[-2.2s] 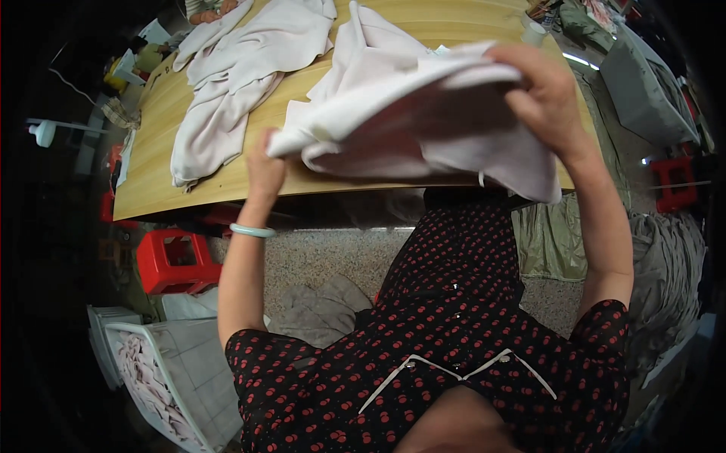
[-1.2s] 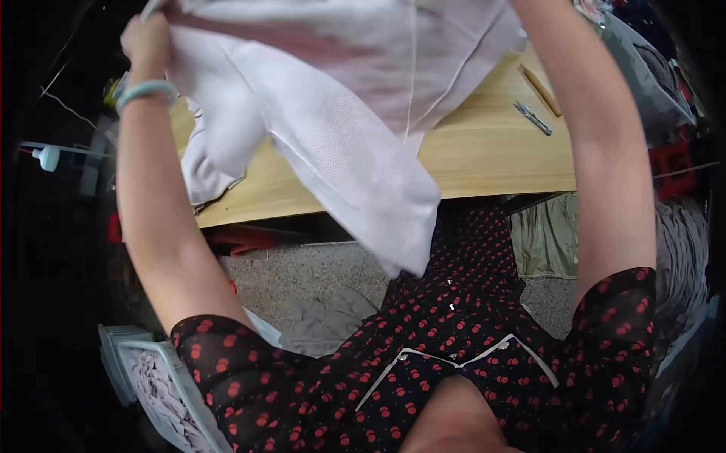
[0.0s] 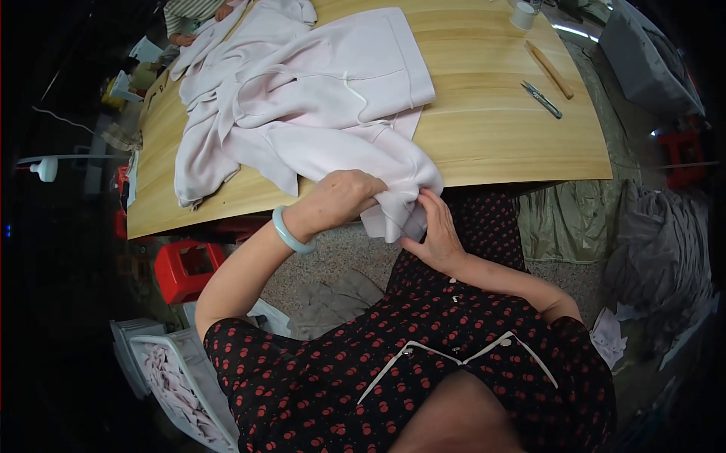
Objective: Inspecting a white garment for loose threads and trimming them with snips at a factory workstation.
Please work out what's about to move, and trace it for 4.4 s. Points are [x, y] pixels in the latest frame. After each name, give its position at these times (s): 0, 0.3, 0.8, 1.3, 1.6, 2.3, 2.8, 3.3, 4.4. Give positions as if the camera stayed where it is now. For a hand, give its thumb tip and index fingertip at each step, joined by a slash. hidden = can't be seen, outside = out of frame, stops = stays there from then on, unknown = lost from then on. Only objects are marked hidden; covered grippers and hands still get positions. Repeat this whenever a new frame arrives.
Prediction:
pale pink buttoned jacket: [338, 113] [337, 115] [348, 123] [347, 117] [348, 113] [374, 110] [382, 111] [358, 122] [398, 130]
left hand: [372, 200]/[382, 187] [365, 160]/[360, 163] [338, 48]/[326, 65] [324, 69]/[319, 94] [297, 73]/[289, 92] [333, 26]/[321, 20] [359, 24]/[355, 25] [417, 115]/[425, 100] [473, 119]/[469, 110]
right hand: [406, 236]/[418, 198] [415, 203]/[419, 178] [408, 150]/[435, 90] [402, 173]/[415, 123] [415, 139]/[410, 126] [451, 82]/[451, 78] [449, 85]/[450, 81] [440, 160]/[429, 147] [504, 151]/[500, 143]

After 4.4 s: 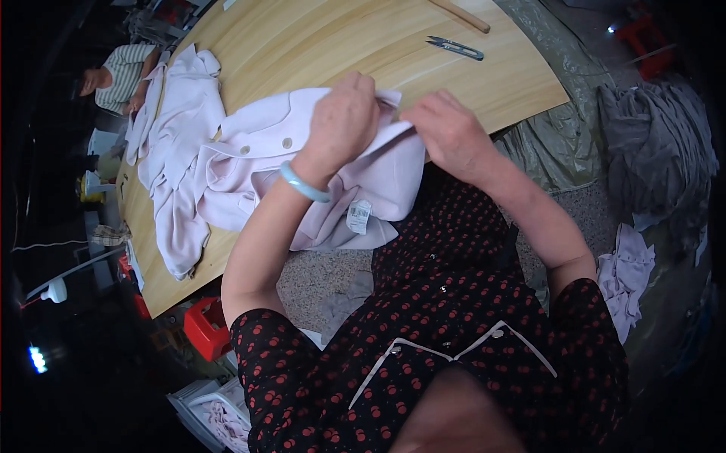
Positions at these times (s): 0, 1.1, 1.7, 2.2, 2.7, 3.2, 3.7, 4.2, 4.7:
pale pink buttoned jacket: [301, 159] [292, 163] [301, 168] [309, 172] [313, 167] [312, 167] [307, 173] stops
metal thread snips: [456, 48] [456, 48] [456, 48] [456, 48] [456, 48] [447, 43] [451, 50] [432, 152] [410, 167]
left hand: [376, 108]/[367, 101] [375, 102]/[379, 113] [378, 163]/[376, 147] [401, 179]/[403, 189] [408, 143]/[417, 163] [403, 171]/[405, 180] [382, 184]/[380, 180] [382, 177]/[381, 176] [389, 174]/[388, 175]
right hand: [418, 129]/[409, 123] [415, 142]/[408, 134] [421, 115]/[421, 115] [430, 130]/[431, 137] [428, 165]/[433, 165] [442, 54]/[449, 42] [449, 57]/[453, 50] [443, 146]/[426, 157] [421, 171]/[414, 183]

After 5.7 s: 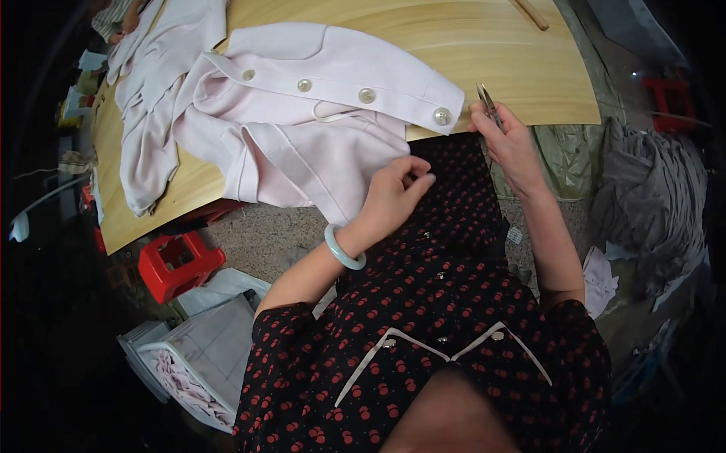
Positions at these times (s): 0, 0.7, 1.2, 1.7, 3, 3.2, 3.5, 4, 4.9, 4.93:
pale pink buttoned jacket: [312, 113] [311, 115] [313, 116] [306, 117] [289, 120] [290, 120] [288, 118] [291, 119] [312, 120] [313, 120]
metal thread snips: [489, 106] [475, 102] [467, 111] [474, 109] [371, 109] [367, 112] [363, 113] [378, 91] [462, 148] [463, 147]
left hand: [427, 177]/[426, 169] [406, 141]/[412, 128] [411, 152]/[414, 135] [336, 118]/[346, 105] [340, 117]/[351, 102] [340, 120]/[350, 110] [339, 120]/[347, 111] [343, 115]/[347, 110] [350, 131]/[362, 122] [366, 135]/[374, 124]
right hand: [476, 111]/[469, 110] [438, 128]/[438, 99] [430, 141]/[431, 109] [446, 136]/[446, 111] [383, 130]/[386, 104] [382, 131]/[385, 107] [381, 130]/[382, 110] [374, 119]/[381, 75] [445, 148]/[450, 150] [442, 149]/[447, 151]

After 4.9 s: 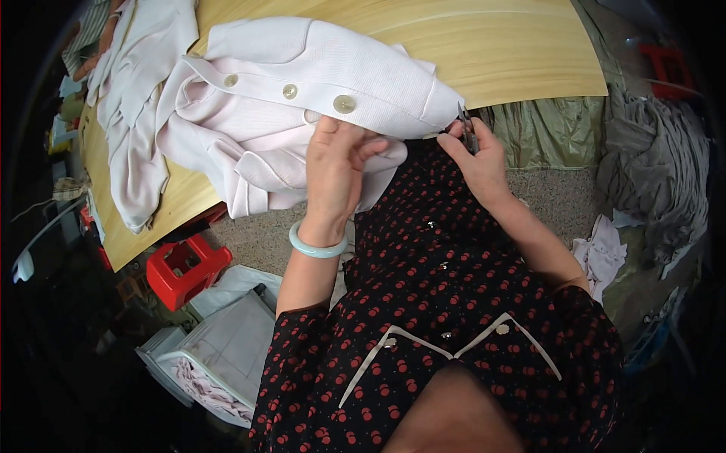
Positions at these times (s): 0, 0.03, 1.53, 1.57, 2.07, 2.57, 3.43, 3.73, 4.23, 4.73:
metal thread snips: [467, 129] [469, 128] [522, 64] [525, 60] [515, 43] [522, 46] [514, 49] stops
left hand: [343, 120]/[354, 110] [361, 124]/[368, 110] [281, 85]/[287, 80] [281, 84]/[287, 78] [282, 88]/[285, 67] [235, 85]/[241, 79] [234, 83]/[236, 68] [200, 67]/[201, 77] [201, 69]/[204, 81] [180, 105]/[183, 90]
right hand: [447, 129]/[453, 130] [444, 130]/[450, 131] [489, 77]/[492, 64] [491, 73]/[493, 60] [487, 55]/[489, 45] [496, 54]/[499, 47] [491, 57]/[493, 53] stops

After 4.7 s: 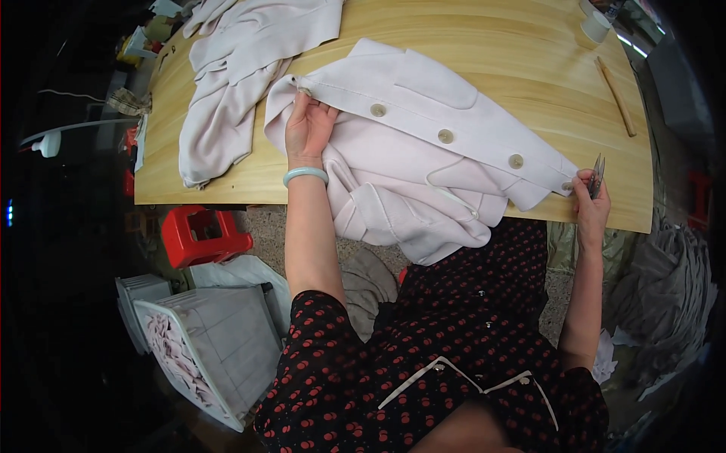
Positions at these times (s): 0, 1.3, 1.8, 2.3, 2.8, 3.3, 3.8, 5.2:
pale pink buttoned jacket: [408, 153] [396, 141] [423, 182] [405, 176] [428, 150] [428, 137] [440, 126] [427, 133]
metal thread snips: [596, 178] [587, 140] [590, 153] stops
left hand: [299, 93]/[308, 80] [412, 248]/[398, 228] [433, 193]/[460, 198] [405, 221]/[380, 193] [355, 196]/[350, 187] [325, 76]/[318, 78] [508, 94]/[506, 70] [526, 123]/[519, 133]
right hand: [577, 177]/[579, 174] [584, 143]/[593, 134] [480, 316]/[516, 239] [568, 233]/[568, 220] [567, 202]/[572, 191] [546, 119]/[540, 108] [528, 135]/[523, 129] [544, 144]/[540, 137]

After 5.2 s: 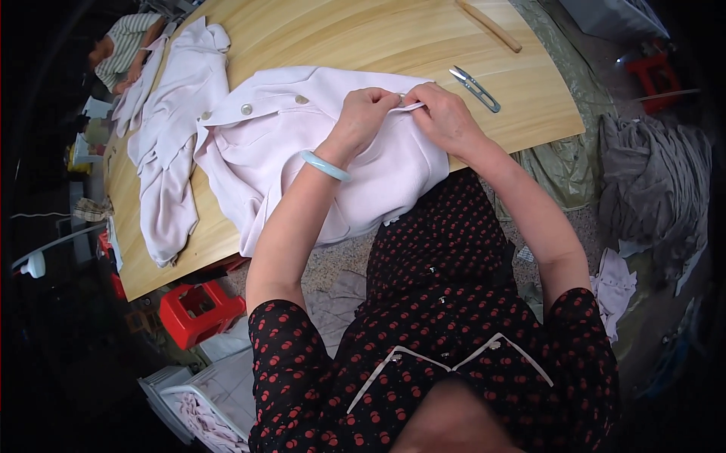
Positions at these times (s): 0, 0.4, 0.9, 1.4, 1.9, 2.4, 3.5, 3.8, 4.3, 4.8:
left hand: [397, 96]/[398, 107] [404, 97]/[405, 108] [408, 112]/[400, 113] [407, 111]/[399, 115] [404, 113]/[400, 114] [403, 115]/[401, 114] stops
right hand: [418, 105]/[413, 101] [421, 105]/[414, 96] [417, 107]/[411, 100] [417, 109]/[411, 106] [419, 109]/[408, 103] [418, 113]/[407, 106] [417, 113]/[406, 109] [415, 112]/[405, 108] [416, 114]/[406, 110] [414, 116]/[409, 119]

